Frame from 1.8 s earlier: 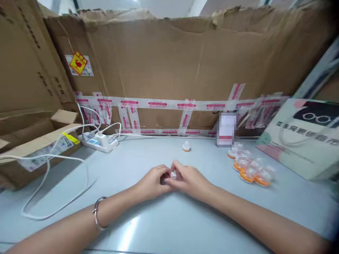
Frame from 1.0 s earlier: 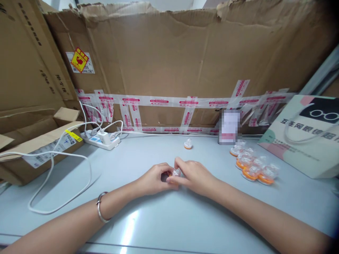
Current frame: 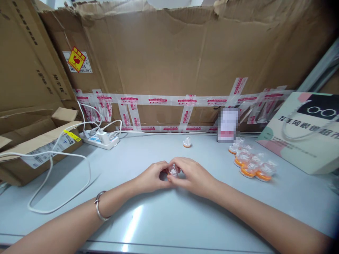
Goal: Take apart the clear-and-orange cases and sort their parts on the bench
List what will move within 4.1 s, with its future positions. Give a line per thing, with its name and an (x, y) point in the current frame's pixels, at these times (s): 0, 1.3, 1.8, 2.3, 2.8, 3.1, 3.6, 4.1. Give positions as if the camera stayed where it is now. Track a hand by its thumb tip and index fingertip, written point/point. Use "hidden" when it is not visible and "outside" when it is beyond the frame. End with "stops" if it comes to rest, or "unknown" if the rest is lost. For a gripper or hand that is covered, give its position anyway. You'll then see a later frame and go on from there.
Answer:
clear dome lid: (174, 169) (190, 145) (202, 136) (199, 133) (200, 139) stops
left hand: (175, 184)/(174, 178) (170, 178)/(173, 168) stops
right hand: (170, 176)/(171, 172) (189, 149)/(192, 144) (195, 139)/(199, 133) (198, 133)/(200, 130) (210, 122)/(219, 119) (220, 127)/(247, 121) (216, 128)/(241, 120) (219, 122)/(246, 116)

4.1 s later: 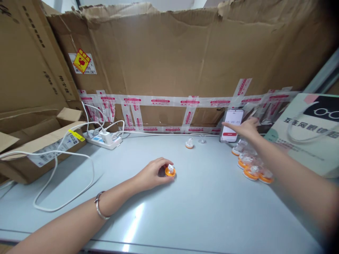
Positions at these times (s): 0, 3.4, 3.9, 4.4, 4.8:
orange plastic ring: (171, 172) (171, 191) (171, 191) (168, 182) (168, 183)
white round base: (171, 176) (171, 185) stops
small white lens basket: (171, 167) (171, 183) (171, 183) (171, 177) (171, 179)
white plastic holder stem: (171, 169) (171, 185) (171, 185) (171, 178) (171, 180)

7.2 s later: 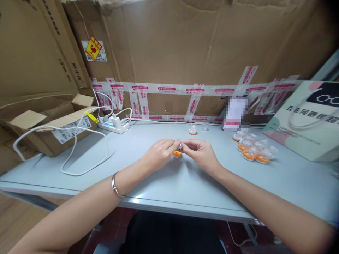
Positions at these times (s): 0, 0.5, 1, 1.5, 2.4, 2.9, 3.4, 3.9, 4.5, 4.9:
small white lens basket: (180, 145) (179, 146) (180, 143) (187, 141) hidden hidden hidden (186, 139) stops
small white lens basket: hidden hidden hidden (170, 136) (176, 143) (178, 145) (180, 144) (180, 145) (180, 144) (180, 142)
white plastic holder stem: (179, 146) (179, 147) (178, 144) (170, 139) (174, 143) (177, 145) (179, 144) (180, 144) (179, 140) (177, 138)
left hand: (176, 149)/(180, 143) (176, 150)/(178, 143) (177, 146)/(180, 143) (171, 138)/(173, 137) (175, 144)/(179, 140) (173, 147)/(177, 143) (174, 148)/(178, 142) (176, 148)/(178, 147) (177, 147)/(180, 144) (177, 144)/(180, 141)
right hand: (180, 146)/(176, 143) (179, 146)/(175, 144) (180, 142)/(180, 143) (187, 139)/(186, 141) (177, 142)/(178, 142) (178, 144)/(176, 145) (179, 144)/(175, 142) (180, 144)/(176, 143) (180, 142)/(177, 142) (182, 141)/(178, 141)

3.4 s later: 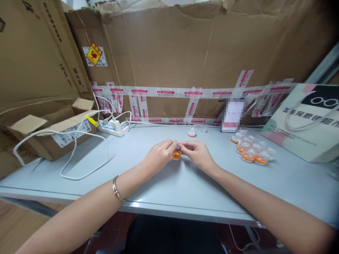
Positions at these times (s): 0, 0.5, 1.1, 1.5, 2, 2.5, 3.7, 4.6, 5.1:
small white lens basket: (179, 147) (179, 148) (179, 146) (179, 144) (176, 145) (177, 144) (181, 144) (187, 146) (186, 146)
white plastic holder stem: (177, 147) (179, 146) (178, 142) (176, 139) (175, 140) (176, 139) (176, 139) (173, 135) (176, 138)
left hand: (174, 151)/(177, 145) (175, 151)/(177, 150) (176, 149)/(179, 147) (176, 147)/(179, 144) (174, 146)/(177, 148) (173, 145)/(178, 148) (178, 149)/(180, 145) (173, 141)/(173, 142) (178, 148)/(177, 145)
right hand: (178, 147)/(174, 145) (179, 147)/(175, 146) (179, 145)/(176, 145) (181, 144)/(177, 144) (180, 145)/(176, 145) (181, 142)/(175, 144) (181, 144)/(181, 147) (187, 143)/(188, 145) (177, 143)/(175, 142)

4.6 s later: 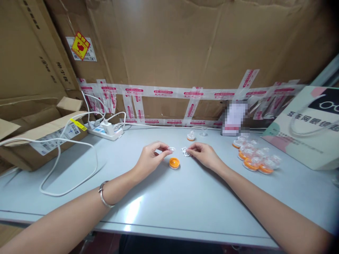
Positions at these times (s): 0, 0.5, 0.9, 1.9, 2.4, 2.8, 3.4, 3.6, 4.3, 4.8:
orange plastic ring: (174, 163) (174, 163) (174, 163) (174, 163) (174, 163) (173, 162) (174, 163) (176, 159) (180, 140) (173, 139)
white plastic holder stem: (172, 149) (176, 153) (212, 146) hidden hidden (210, 146) stops
clear-and-orange case: (191, 136) (191, 136) (191, 136) (190, 136) (176, 139) (172, 140) (172, 139) (172, 139) (171, 136) (164, 130)
left hand: (171, 151)/(171, 151) (176, 159)/(176, 155) (176, 161)/(174, 151) (175, 160)/(175, 155) (166, 150)/(169, 149) (175, 170)/(174, 157) (176, 172)/(176, 163) (175, 172)/(176, 163) (172, 139)/(174, 131) (168, 133)/(166, 123)
right hand: (186, 150)/(188, 152) (176, 154)/(174, 152) (210, 143)/(210, 144) (193, 138)/(195, 128) (176, 140)/(176, 134) (173, 140)/(175, 130) (174, 169)/(175, 164) (177, 165)/(174, 158) (180, 143)/(179, 136) (175, 137)/(175, 133)

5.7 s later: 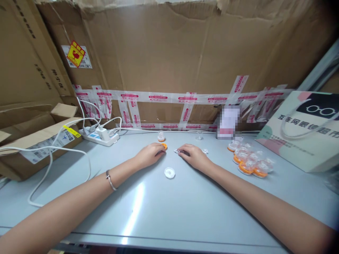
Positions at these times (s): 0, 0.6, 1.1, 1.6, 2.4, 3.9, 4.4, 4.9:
orange plastic ring: (165, 147) (160, 149) (160, 149) (156, 147) stops
left hand: (164, 153)/(167, 153) (159, 156)/(164, 155) (158, 157)/(164, 155) (155, 154)/(159, 153) (170, 179)/(169, 170) (167, 174)/(163, 176) (132, 154)/(133, 157) (137, 153)/(138, 157)
right hand: (179, 153)/(176, 152) (178, 156)/(171, 150) (196, 153)/(190, 149) (206, 154)/(205, 158) (171, 173)/(170, 173) (171, 178)/(171, 180) (172, 177)/(173, 177) (171, 177)/(173, 176)

